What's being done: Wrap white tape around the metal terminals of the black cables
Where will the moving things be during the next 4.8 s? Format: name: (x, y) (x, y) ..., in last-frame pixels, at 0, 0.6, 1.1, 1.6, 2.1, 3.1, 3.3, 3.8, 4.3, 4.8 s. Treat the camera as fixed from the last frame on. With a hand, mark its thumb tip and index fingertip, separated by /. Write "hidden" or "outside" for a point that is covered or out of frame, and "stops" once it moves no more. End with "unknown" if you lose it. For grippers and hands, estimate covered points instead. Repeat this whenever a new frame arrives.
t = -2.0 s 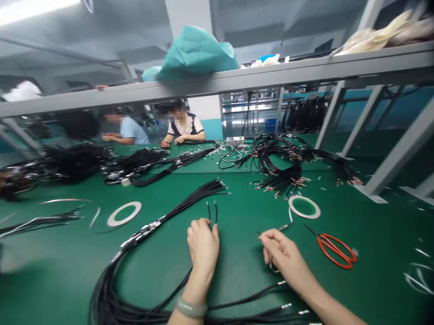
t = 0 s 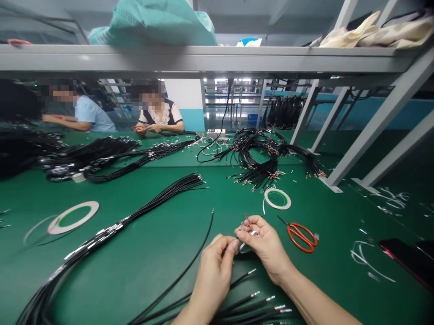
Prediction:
black cable with metal terminal: (237, 240) (237, 240) (236, 238) (230, 229) (233, 233) (235, 237) (235, 237) (237, 237) (236, 234) (231, 235)
white tape strip: (247, 242) (249, 240) (246, 245) (246, 241) (246, 239) (248, 254) (248, 254) (248, 254) (245, 252) (242, 255)
left hand: (237, 242)/(240, 256) (239, 242)/(240, 251) (238, 242)/(239, 249) (233, 232)/(238, 225) (234, 233)/(241, 240) (237, 242)/(234, 234) (238, 243)/(237, 237) (238, 242)/(240, 235) (239, 238)/(237, 232) (235, 232)/(236, 239)
right hand: (241, 232)/(245, 225) (241, 233)/(247, 223) (242, 226)/(245, 223) (251, 221)/(246, 226) (250, 223)/(245, 228) (242, 235)/(242, 245) (241, 236)/(242, 244) (241, 234)/(242, 243) (239, 232)/(239, 242) (237, 236)/(236, 246)

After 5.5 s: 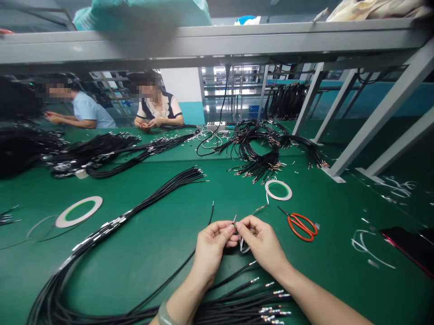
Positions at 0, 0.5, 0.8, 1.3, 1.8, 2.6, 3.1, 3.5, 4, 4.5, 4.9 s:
white tape strip: (242, 243) (254, 238) (245, 239) stops
right hand: (238, 224)/(237, 233) (247, 216)/(246, 225) (239, 224)/(242, 220) (238, 222)/(243, 219) (245, 219)/(241, 223) (240, 225)/(238, 232) stops

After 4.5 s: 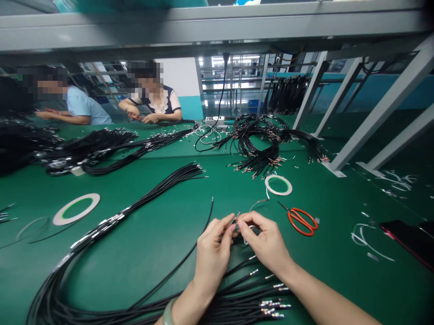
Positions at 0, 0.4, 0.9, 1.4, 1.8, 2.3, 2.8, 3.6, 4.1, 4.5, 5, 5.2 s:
left hand: (234, 228)/(237, 216) (234, 229)/(237, 216) (234, 230)/(237, 215) (233, 229)/(238, 216) (234, 229)/(236, 214) (234, 227)/(238, 217) (235, 222)/(237, 218) (235, 222)/(232, 221) (236, 222)/(234, 225) stops

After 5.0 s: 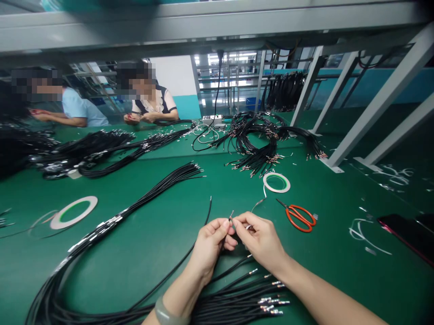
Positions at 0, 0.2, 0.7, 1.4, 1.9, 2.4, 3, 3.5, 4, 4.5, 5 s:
white tape strip: (247, 229) (247, 230) (241, 241) stops
left hand: (233, 221)/(233, 228) (233, 221)/(233, 227) (232, 223)/(232, 229) (233, 219)/(233, 228) (231, 220)/(231, 219) (230, 221)/(229, 218) (234, 223)/(230, 225) (234, 224)/(234, 227) (233, 224)/(233, 228) (233, 225)/(234, 234) (236, 229)/(234, 233)

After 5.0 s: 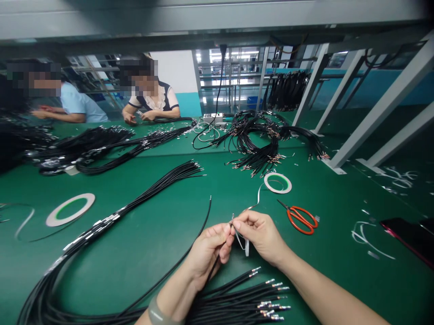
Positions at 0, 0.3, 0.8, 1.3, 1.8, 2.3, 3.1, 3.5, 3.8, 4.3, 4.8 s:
black cable with metal terminal: (231, 224) (230, 224) (233, 222) (234, 226) (250, 306) hidden hidden hidden hidden hidden hidden
black cable with metal terminal: (205, 220) (205, 220) (205, 220) (205, 220) (205, 220) (210, 213) (228, 223) (229, 224) (229, 225) (227, 222) (220, 219)
white tape strip: (243, 244) (242, 245) (246, 228) (244, 217) (243, 217) (243, 216) (241, 217) (239, 216) (238, 218) (239, 216) (232, 221)
left hand: (236, 231)/(235, 235) (237, 231)/(235, 236) (237, 226)/(234, 223) (238, 228)/(236, 227) (261, 294)/(268, 296) (207, 216)/(210, 220) (231, 227)/(233, 225) (232, 228)/(236, 226) (230, 229)/(235, 229) (230, 226)/(233, 225) (225, 221)/(225, 218)
right hand: (235, 222)/(233, 229) (234, 222)/(232, 228) (247, 207)/(241, 211) (235, 218)/(239, 207) (247, 205)/(240, 203) (248, 205)/(245, 202) (233, 220)/(231, 217) (234, 217)/(232, 223) (234, 215)/(234, 222) (248, 206)/(241, 204) (239, 215)/(235, 215)

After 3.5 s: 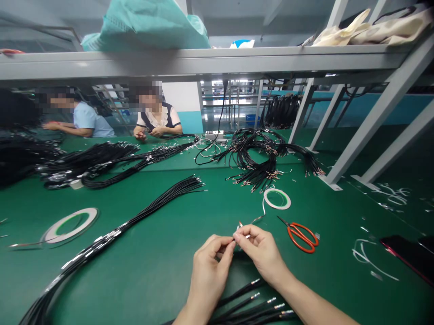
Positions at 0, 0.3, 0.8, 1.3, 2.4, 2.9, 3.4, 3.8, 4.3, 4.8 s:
black cable with metal terminal: (233, 239) (233, 239) (231, 237) (225, 234) (234, 235) (234, 234) (232, 233) stops
white tape strip: (242, 232) (241, 234) (242, 232) (235, 238) (240, 248) (240, 248) (236, 245) (235, 250) (246, 255) (245, 249)
left hand: (235, 245)/(239, 242) (233, 245)/(238, 245) (234, 243)/(236, 241) (229, 237)/(229, 234) (231, 245)/(236, 237) (231, 245)/(237, 234) (234, 239)/(233, 234) stops
right hand: (238, 233)/(236, 239) (237, 231)/(237, 238) (250, 222)/(243, 219) (242, 231)/(238, 231) (238, 233)/(241, 244) (238, 232)/(240, 244) (238, 235)/(232, 238) (236, 236)/(229, 232) (234, 239)/(233, 241) (235, 239)/(232, 238)

